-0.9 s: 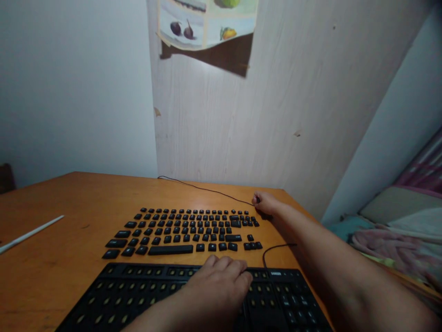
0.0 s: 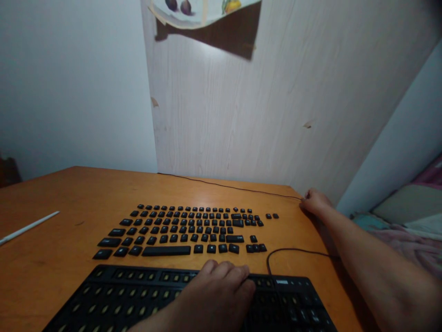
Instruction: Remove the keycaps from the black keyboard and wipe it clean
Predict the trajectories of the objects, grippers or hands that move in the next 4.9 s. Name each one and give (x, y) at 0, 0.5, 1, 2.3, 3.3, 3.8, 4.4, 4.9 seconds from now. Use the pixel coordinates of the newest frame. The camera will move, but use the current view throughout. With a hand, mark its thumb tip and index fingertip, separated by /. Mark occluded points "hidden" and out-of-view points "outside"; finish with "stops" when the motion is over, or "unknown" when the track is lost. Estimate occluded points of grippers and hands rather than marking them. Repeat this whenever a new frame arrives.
metal keycap puller with black handle: (307, 196) (302, 192) (296, 190) (314, 217) (321, 227) (322, 238) (319, 249) (323, 236)
left hand: (246, 307)/(252, 291) (247, 306)/(250, 292) (248, 308)/(252, 292) outside/(260, 296) outside/(258, 295) outside/(258, 293) outside/(257, 292) outside/(259, 295)
right hand: (302, 204)/(304, 200) (313, 206)/(318, 200) (290, 197)/(293, 194) (314, 212)/(315, 217) (315, 220)/(318, 229) (308, 246)/(310, 241) (304, 258)/(307, 262) (303, 240)/(312, 242)

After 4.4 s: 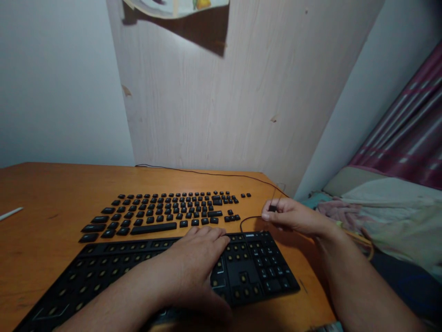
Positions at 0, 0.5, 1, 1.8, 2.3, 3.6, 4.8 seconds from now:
metal keycap puller with black handle: (274, 208) (275, 199) (289, 220) (286, 231) (281, 229) (288, 229) (253, 221)
small black keycap: hidden hidden hidden hidden (269, 241) (272, 241) (227, 226)
left hand: (229, 329)/(231, 246) (233, 327)/(232, 247) outside/(232, 247) (230, 324)/(232, 247) (230, 325)/(233, 248) (231, 326)/(232, 249) (233, 234)/(233, 226)
right hand: (263, 216)/(266, 220) (262, 204)/(270, 206) (277, 219)/(284, 226) (272, 228)/(279, 235) (268, 229)/(274, 235) (275, 227)/(282, 235) (234, 220)/(239, 225)

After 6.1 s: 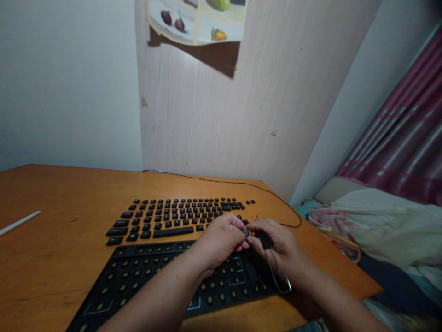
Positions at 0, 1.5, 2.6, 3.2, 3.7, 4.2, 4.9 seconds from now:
metal keycap puller with black handle: (264, 241) (274, 206) (268, 199) (266, 199) (266, 199) (273, 204) (291, 217)
small black keycap: (245, 231) (262, 206) (260, 200) stops
left hand: (244, 239)/(246, 229) (232, 246)/(238, 246) (236, 248)/(239, 251) stops
right hand: (252, 241)/(247, 232) (264, 209)/(264, 208) (260, 202)/(261, 201) (259, 203)/(259, 203) (259, 204)/(258, 203) unknown

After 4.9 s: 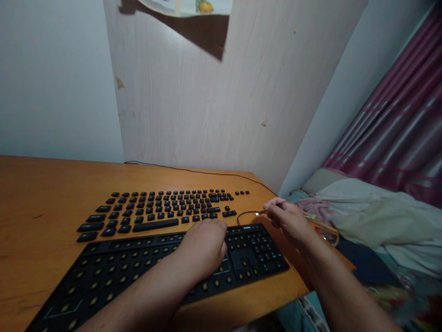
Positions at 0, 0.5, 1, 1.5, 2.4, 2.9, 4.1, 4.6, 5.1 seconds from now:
metal keycap puller with black handle: (276, 207) (286, 220) (282, 221) (278, 221) (274, 224) (274, 226) (278, 228) (277, 223) (256, 219)
small black keycap: hidden hidden hidden (267, 236) (267, 236) (267, 237) (267, 234) (262, 225) (237, 221)
left hand: (222, 239)/(224, 241) (220, 240)/(222, 240) (221, 240)/(223, 240) (222, 240)/(223, 240) (221, 240)/(224, 240) (222, 240)/(224, 240) (222, 240)/(224, 240) (223, 239)/(224, 240) (237, 227)/(244, 220)
right hand: (266, 205)/(269, 209) (274, 218)/(278, 222) (271, 218)/(273, 223) (268, 221)/(271, 228) (266, 225)/(268, 230) (266, 227)/(269, 233) (266, 229)/(268, 228) (264, 223)/(267, 231) (242, 215)/(242, 228)

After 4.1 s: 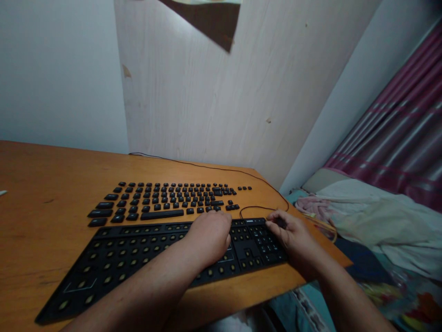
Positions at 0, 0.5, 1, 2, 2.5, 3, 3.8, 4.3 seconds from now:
metal keycap puller with black handle: (280, 222) (279, 217) (261, 212) (255, 219) (254, 222) (255, 223) (266, 197) (262, 184)
small black keycap: (269, 228) (265, 219) (241, 213) (236, 213) (237, 213) (239, 215) (254, 194) (255, 187)
left hand: (226, 231)/(227, 231) (227, 230)/(227, 231) (241, 219)/(248, 212) (236, 219)/(242, 214) (234, 220)/(237, 210) (238, 216)/(241, 214) (231, 219)/(233, 214) (227, 227)/(232, 229)
right hand: (269, 223)/(270, 222) (266, 217)/(269, 225) (247, 208)/(246, 220) (244, 219)/(237, 212) (242, 221)/(240, 214) (241, 224)/(241, 221) (255, 198)/(256, 198) (257, 189)/(259, 191)

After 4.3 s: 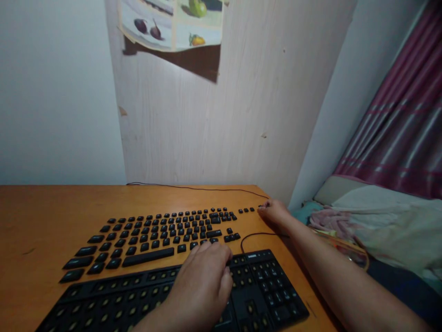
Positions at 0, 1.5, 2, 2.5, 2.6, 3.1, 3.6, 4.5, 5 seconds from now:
metal keycap puller with black handle: (267, 204) (263, 206) (263, 206) (272, 198) (274, 198) (273, 200) (271, 197) (275, 222) (292, 248)
left hand: (224, 270)/(230, 272) (223, 280)/(232, 280) (223, 279)/(231, 279) (223, 282)/(232, 279) (224, 282)/(232, 279) (228, 285)/(232, 281) (229, 282)/(232, 283) stops
right hand: (262, 209)/(264, 212) (260, 212)/(258, 210) (259, 212)/(258, 210) (264, 198)/(263, 203) (266, 196)/(264, 201) (265, 200)/(268, 201) (262, 196)/(263, 196) (268, 225)/(266, 224) (283, 246)/(286, 254)

